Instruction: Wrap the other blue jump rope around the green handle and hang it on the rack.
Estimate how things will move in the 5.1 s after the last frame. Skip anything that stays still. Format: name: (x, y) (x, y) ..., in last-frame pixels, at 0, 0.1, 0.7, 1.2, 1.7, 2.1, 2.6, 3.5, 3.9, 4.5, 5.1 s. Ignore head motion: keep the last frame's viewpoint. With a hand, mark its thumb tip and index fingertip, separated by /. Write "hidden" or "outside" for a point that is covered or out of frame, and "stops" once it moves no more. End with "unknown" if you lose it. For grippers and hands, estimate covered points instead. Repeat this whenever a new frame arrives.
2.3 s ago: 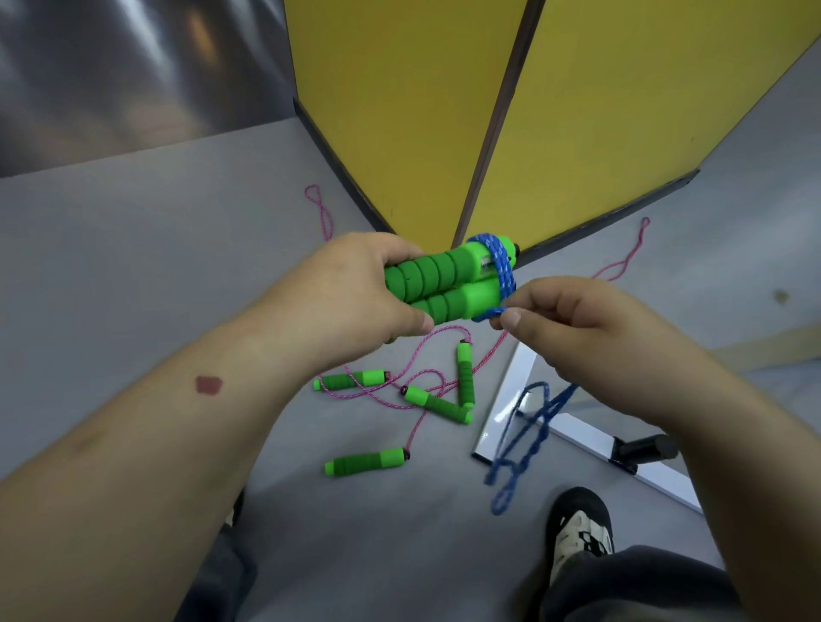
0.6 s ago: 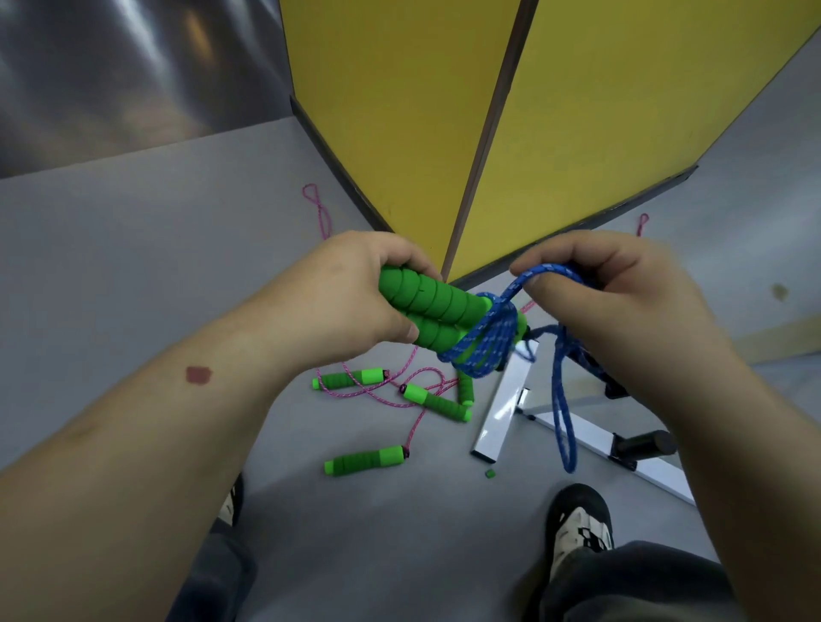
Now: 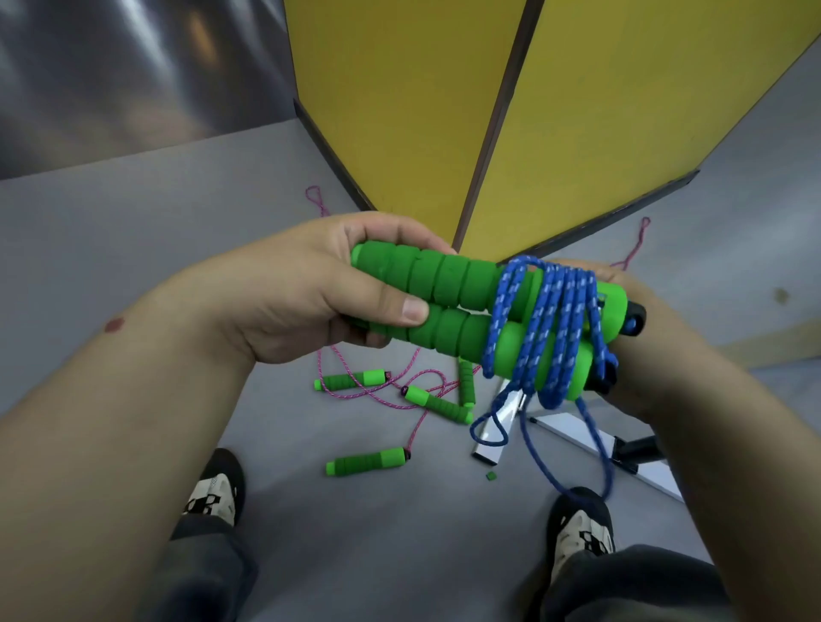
blue jump rope with green handles: (494, 314) (493, 292) (421, 192) (450, 171) (433, 189) (432, 200) (399, 188) (428, 179) (376, 155) (351, 147) (373, 175)
left hand: (417, 330)/(451, 265) (416, 314)/(441, 245) (390, 216)/(363, 179) (415, 210)/(401, 179) (416, 212)/(404, 171) (419, 220)/(399, 181) (384, 209)/(364, 172) (411, 205)/(389, 165) (367, 180)/(335, 143) (343, 170)/(306, 130) (367, 198)/(340, 156)
right hand: (523, 319)/(524, 313) (539, 312)/(540, 307) (517, 361)/(481, 372) (496, 372)/(451, 385) (491, 383)/(446, 405) (488, 379)/(442, 400) (499, 362)/(489, 364) (453, 335)/(445, 350) (524, 372)/(495, 382) (530, 356)/(533, 378) (480, 346)/(484, 366)

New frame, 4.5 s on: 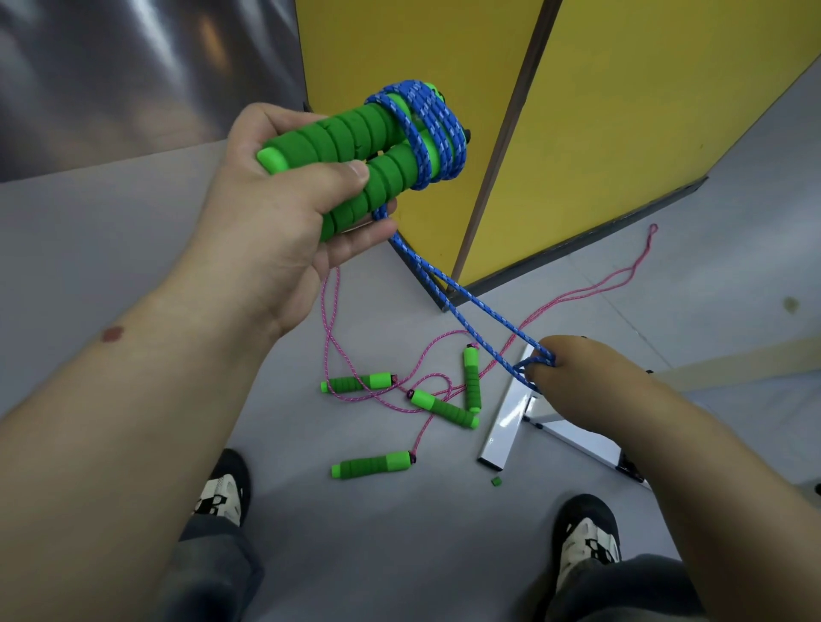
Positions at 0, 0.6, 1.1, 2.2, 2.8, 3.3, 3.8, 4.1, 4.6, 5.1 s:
blue jump rope with green handles: (368, 154) (390, 182) (414, 197) (474, 363) (462, 266) (479, 327) (492, 325) (492, 361) (467, 395) (442, 368)
left hand: (362, 177)/(327, 138) (385, 204)/(360, 163) (405, 217)/(384, 175) (426, 357)/(462, 314) (450, 263)/(430, 241) (469, 315)/(465, 276) (475, 313)/(472, 277) (467, 346)/(506, 296) (486, 353)/(531, 319) (532, 287)/(492, 271)
right hand: (540, 363)/(544, 384) (492, 352)/(496, 372) (512, 377)/(498, 355) (502, 310)/(507, 323) (473, 340)/(468, 364) (482, 335)/(481, 350) (511, 303)/(500, 311) (513, 315)/(518, 307) (562, 258)/(546, 244) (558, 256)/(530, 252)

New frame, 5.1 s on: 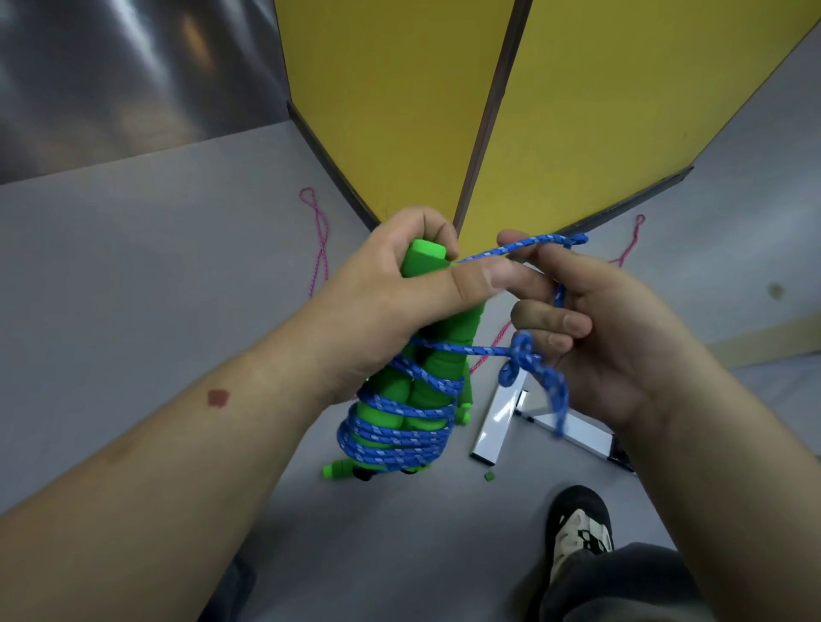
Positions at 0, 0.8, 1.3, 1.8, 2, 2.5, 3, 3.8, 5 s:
blue jump rope with green handles: (417, 365) (363, 364) (385, 361) (389, 356) (403, 362) (416, 328) (410, 348) (380, 376) (326, 358)
left hand: (501, 281)/(463, 265) (372, 296)/(406, 263) (397, 261)/(395, 249) (410, 206)/(414, 239) (453, 226)/(432, 263) (440, 273)/(418, 229) (453, 295)/(462, 238) (499, 307)/(467, 293) (401, 270)/(384, 273)
right hand: (533, 248)/(505, 246) (553, 247)/(549, 269) (489, 277)/(502, 312) (499, 272)/(486, 267) (473, 282)/(487, 219) (449, 311)/(445, 300) (495, 288)/(510, 260) (502, 254)/(496, 212) (538, 262)/(526, 238)

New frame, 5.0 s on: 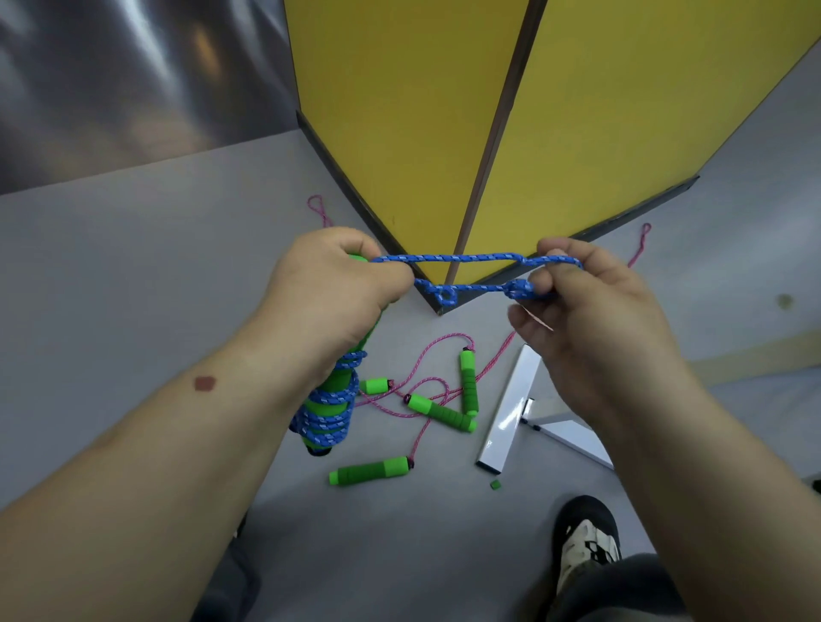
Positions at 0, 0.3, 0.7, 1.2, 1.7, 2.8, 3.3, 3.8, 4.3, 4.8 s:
blue jump rope with green handles: (339, 365) (328, 361) (348, 349) (352, 365) (369, 391) (348, 348) (382, 382) (393, 383) (353, 382) (332, 360)
left hand: (413, 280)/(396, 282) (386, 267)/(367, 276) (385, 262)/(382, 257) (451, 250)/(406, 280) (479, 258)/(451, 301) (414, 269)/(414, 277) (465, 289)/(459, 295) (460, 275)/(461, 305) (441, 247)/(391, 298) (392, 214)/(352, 271)
right hand: (548, 272)/(536, 249) (556, 273)/(577, 243) (518, 296)/(492, 262) (491, 297)/(478, 292) (468, 301)/(463, 300) (528, 254)/(514, 296) (545, 229)/(522, 276) (523, 241)/(545, 210) (498, 263)/(488, 259) (503, 268)/(490, 289)

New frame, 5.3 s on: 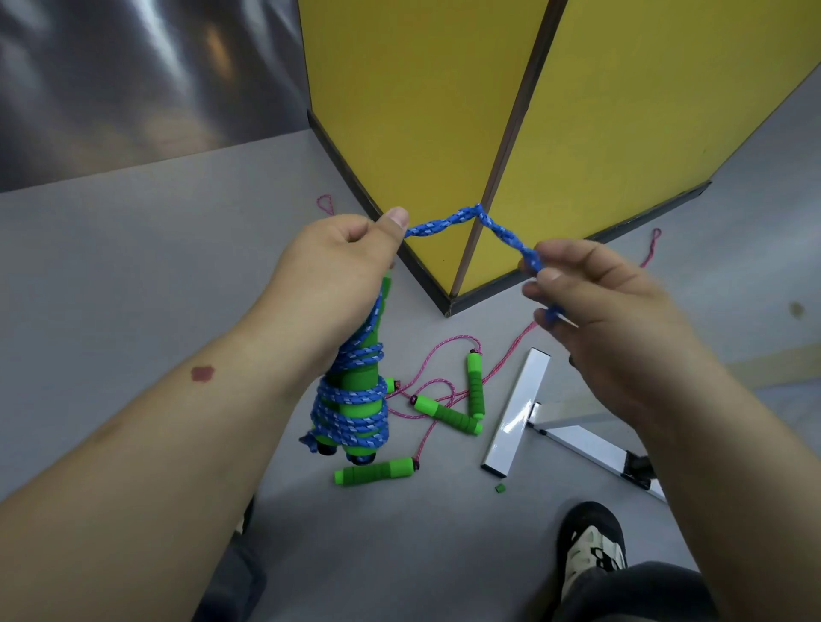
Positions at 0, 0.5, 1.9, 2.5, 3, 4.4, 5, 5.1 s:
blue jump rope with green handles: (357, 359) (404, 407) (516, 276) (473, 271) (486, 350) (455, 351) stops
left hand: (410, 200)/(391, 269) (470, 242)/(463, 305) (440, 249)/(436, 258) (417, 220)/(405, 229) (490, 283)/(487, 257) (499, 321)/(502, 286) (480, 269)/(471, 267) (480, 270)/(473, 270)
right hand: (540, 276)/(535, 253) (475, 297)/(457, 279) (512, 321)/(516, 310) (447, 334)/(459, 356) (501, 306)/(494, 295) (524, 287)/(534, 276) (511, 312)/(502, 284) (512, 314)/(499, 281)

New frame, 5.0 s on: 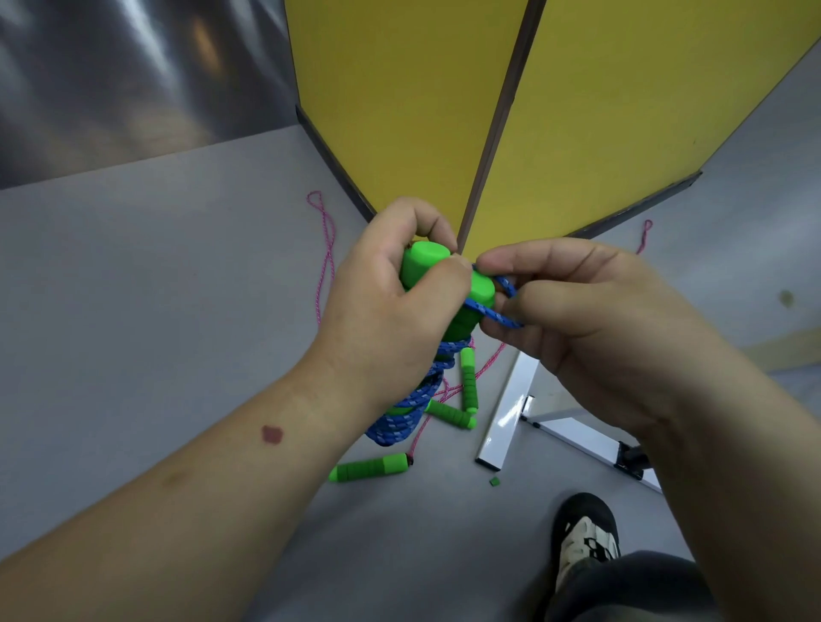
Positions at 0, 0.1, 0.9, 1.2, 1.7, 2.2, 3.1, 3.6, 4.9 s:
blue jump rope with green handles: (436, 349) (439, 349) (445, 350) (443, 346) (447, 337) (429, 343) (409, 335) (421, 343) (567, 337)
left hand: (460, 262)/(451, 259) (460, 263)/(453, 262) (465, 240)/(468, 239) (463, 237)/(468, 235) (477, 299)/(466, 240) (491, 295)/(471, 217) (457, 276)/(437, 215) (483, 289)/(467, 224) (651, 329)/(598, 274)
right hand: (494, 305)/(482, 276) (494, 306)/(478, 273) (512, 327)/(519, 295) (519, 300)/(511, 293) (531, 269)/(529, 220) (573, 284)/(531, 247) (510, 294)/(499, 294) (533, 239)/(508, 271) (588, 358)/(580, 314)

